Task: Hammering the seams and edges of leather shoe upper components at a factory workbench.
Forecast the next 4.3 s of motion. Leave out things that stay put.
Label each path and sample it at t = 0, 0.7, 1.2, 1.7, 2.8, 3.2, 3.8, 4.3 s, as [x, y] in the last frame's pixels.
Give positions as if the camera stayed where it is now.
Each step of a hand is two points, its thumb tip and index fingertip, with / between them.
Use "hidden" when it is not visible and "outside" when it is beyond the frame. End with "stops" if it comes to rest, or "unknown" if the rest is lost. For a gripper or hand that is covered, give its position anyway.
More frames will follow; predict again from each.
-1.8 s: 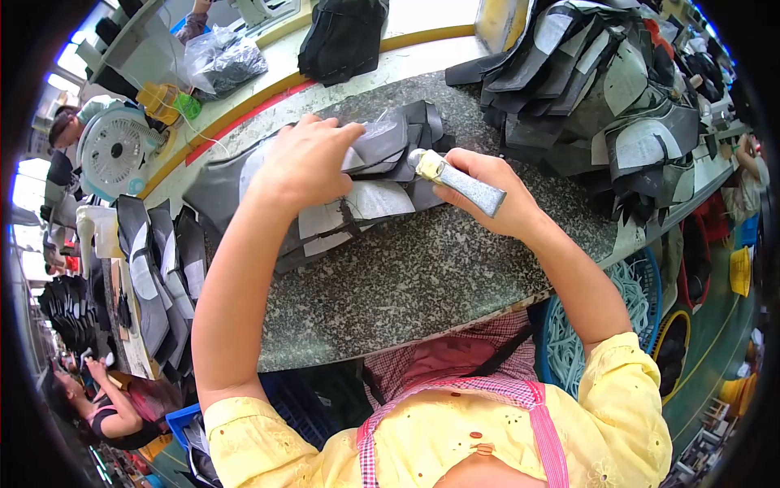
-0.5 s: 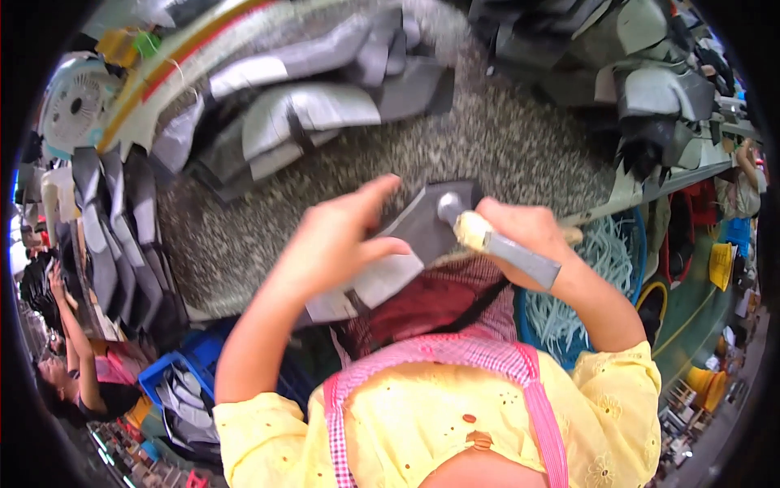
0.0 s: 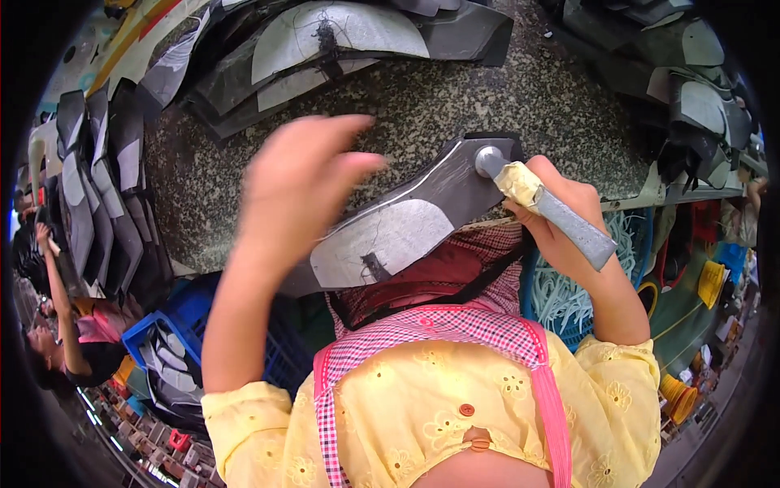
hammer with taped head and wooden handle: [522, 185] [527, 167] [509, 166] [505, 165] [491, 167] [532, 93] [494, 157] [498, 163]
dark leather shoe upper with white patch: [383, 238] [390, 239] [389, 246] [400, 242] [406, 247] [420, 224] [433, 212] [423, 208]
left hand: [372, 162]/[356, 131] [432, 160]/[444, 144] [425, 175]/[437, 150] [414, 179]/[429, 150] [413, 195]/[422, 172] [428, 177]/[448, 154] [428, 188]/[424, 154] [409, 191]/[405, 172]
right hand: [511, 206]/[527, 189] [514, 186]/[524, 169] [504, 185]/[517, 159] [498, 180]/[511, 159] [487, 192]/[501, 166] [499, 119]/[521, 98] [497, 177]/[506, 148] [495, 177]/[506, 153]

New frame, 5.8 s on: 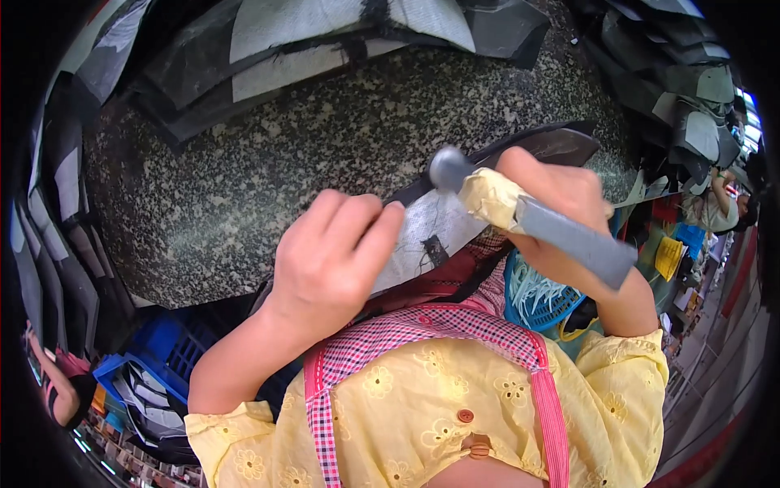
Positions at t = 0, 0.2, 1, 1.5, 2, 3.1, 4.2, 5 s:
hammer with taped head and wooden handle: [496, 199] [469, 225] [442, 217] [609, 190] [584, 251] [478, 205] [477, 178] [541, 162]
dark leather shoe upper with white patch: [427, 229] [417, 243] [398, 252] [484, 211] [477, 215] [443, 226] [439, 224] [433, 223]
left hand: [373, 240]/[390, 207] [372, 240]/[387, 212] [335, 250]/[346, 235] [401, 224]/[413, 210] [381, 235]/[409, 220] [329, 233]/[346, 214] [330, 243]/[330, 224] [274, 243]/[254, 241]
right hand: [490, 207]/[509, 193] [464, 228]/[487, 207] [454, 228]/[454, 212] [555, 215]/[574, 171] [491, 257]/[543, 211] [438, 224]/[470, 189] [399, 217]/[418, 190] [484, 192]/[506, 163]

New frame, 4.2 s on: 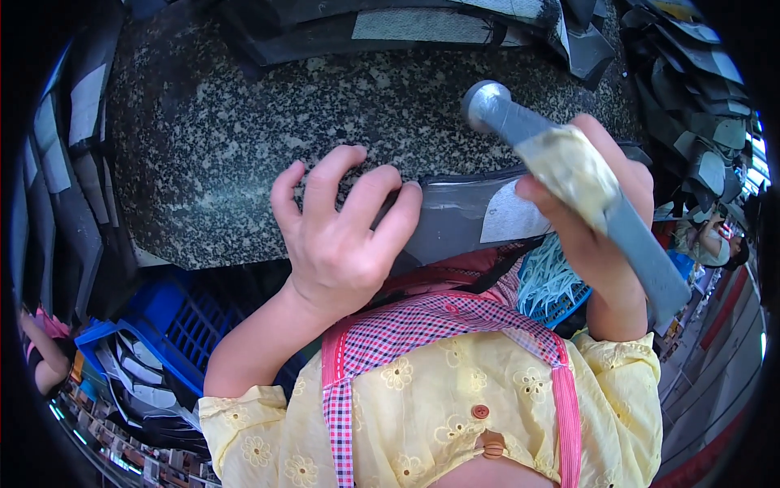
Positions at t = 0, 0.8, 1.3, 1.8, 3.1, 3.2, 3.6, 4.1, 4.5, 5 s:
hammer with taped head and wooden handle: [573, 173] [607, 172] [605, 212] [611, 186] [574, 80] [582, 81] [611, 78] outside [614, 92] [578, 206]
dark leather shoe upper with white patch: [512, 210] [505, 208] [502, 205] [524, 198] hidden hidden hidden hidden hidden hidden
dark leather shoe upper with white patch: hidden hidden outside outside outside outside outside hidden [472, 125] [494, 222]
left hand: [395, 214]/[406, 193] [341, 203]/[324, 197] [557, 156]/[572, 141] [555, 142]/[575, 140] [516, 20]/outside [518, 14]/outside outside unknown
right hand: [495, 195]/[521, 173] [560, 187]/[580, 167] [582, 217]/[607, 208] [593, 196]/[601, 184] [558, 95]/[590, 90] [564, 96]/[596, 91] [597, 92]/[616, 90] outside [600, 121]/[608, 98] [575, 214]/[589, 201]

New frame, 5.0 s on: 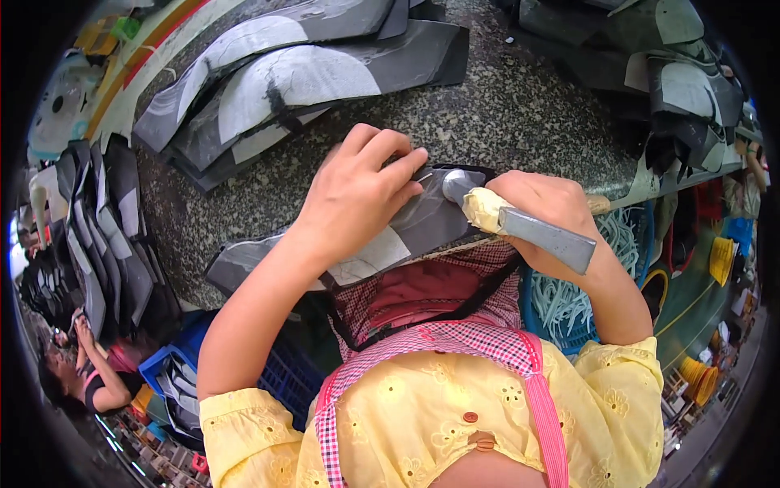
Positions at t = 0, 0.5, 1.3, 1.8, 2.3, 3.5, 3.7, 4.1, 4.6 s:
hammer with taped head and wooden handle: [487, 210] [492, 205] [466, 194] [474, 209] [468, 206] [501, 149] [472, 189] [470, 215] [455, 209]
dark leather shoe upper with white patch: [360, 254] [349, 249] [357, 257] [343, 255] [369, 269] [415, 213] [416, 216] [410, 225] [398, 233]
left hand: [405, 182]/[419, 149] [406, 188]/[421, 171] [390, 207]/[406, 181] [406, 225]/[419, 196] [393, 223]/[403, 203] [400, 210]/[413, 182] [401, 213]/[416, 187] [400, 222]/[403, 204] [391, 225]/[395, 205]
right hand: [493, 220]/[496, 201] [488, 219]/[496, 198] [471, 205]/[476, 189] [471, 210]/[475, 191] [468, 223]/[479, 201] [483, 174]/[501, 153] [476, 200]/[487, 177] [465, 217]/[471, 200] [457, 221]/[467, 198]

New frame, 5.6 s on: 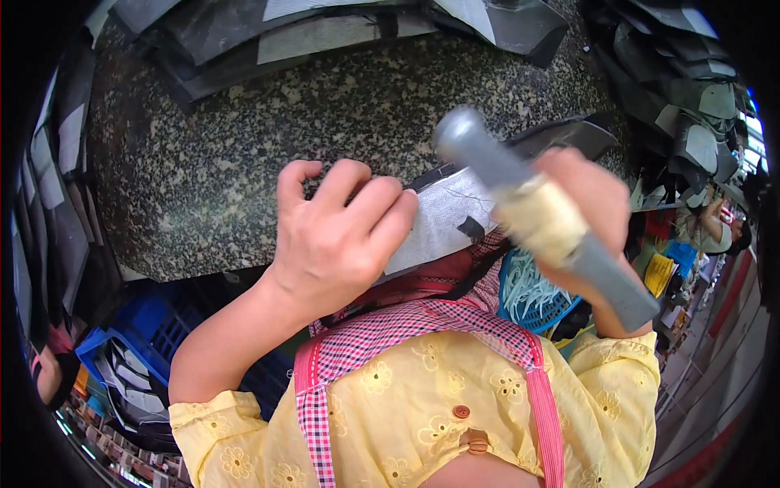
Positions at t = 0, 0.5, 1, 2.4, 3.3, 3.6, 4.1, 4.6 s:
hammer with taped head and wooden handle: [542, 220] [621, 152] [525, 203] [525, 172] [439, 217] [449, 200] [422, 224] [504, 139]
dark leather shoe upper with white patch: [446, 217] [508, 181] [506, 195] [481, 204] [492, 184] [490, 183] [496, 173] [484, 200]
left hand: [389, 222]/[402, 204] [438, 187]/[439, 177] [424, 200]/[443, 175] [356, 200]/[366, 189] [354, 212]/[355, 189] [355, 210]/[362, 191] [365, 218]/[365, 200] [361, 214]/[338, 197]
right hand: [487, 216]/[504, 179] [579, 152]/[593, 134] [521, 212]/[534, 192] [503, 167]/[517, 161] [434, 227]/[459, 200] [448, 209]/[467, 194] [430, 216]/[442, 203] [493, 153]/[508, 132]

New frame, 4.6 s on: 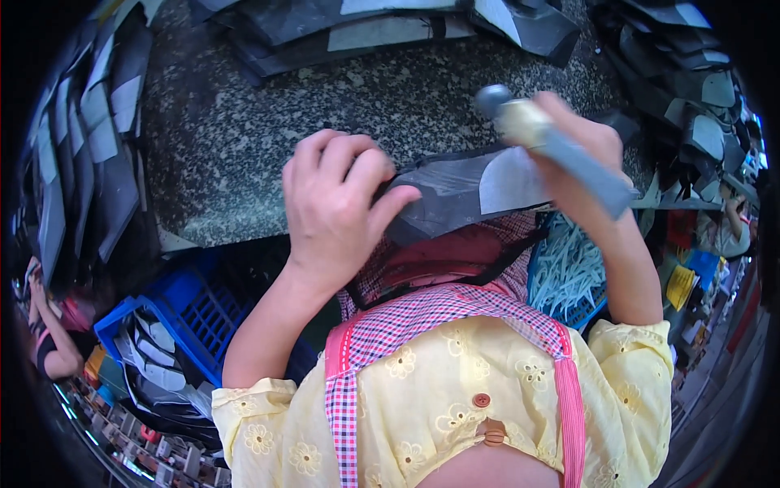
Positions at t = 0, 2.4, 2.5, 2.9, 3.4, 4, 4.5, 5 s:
hammer with taped head and wooden handle: [526, 124] [603, 104] [603, 104] [603, 104] [603, 104] [603, 104] [603, 104] [583, 108]

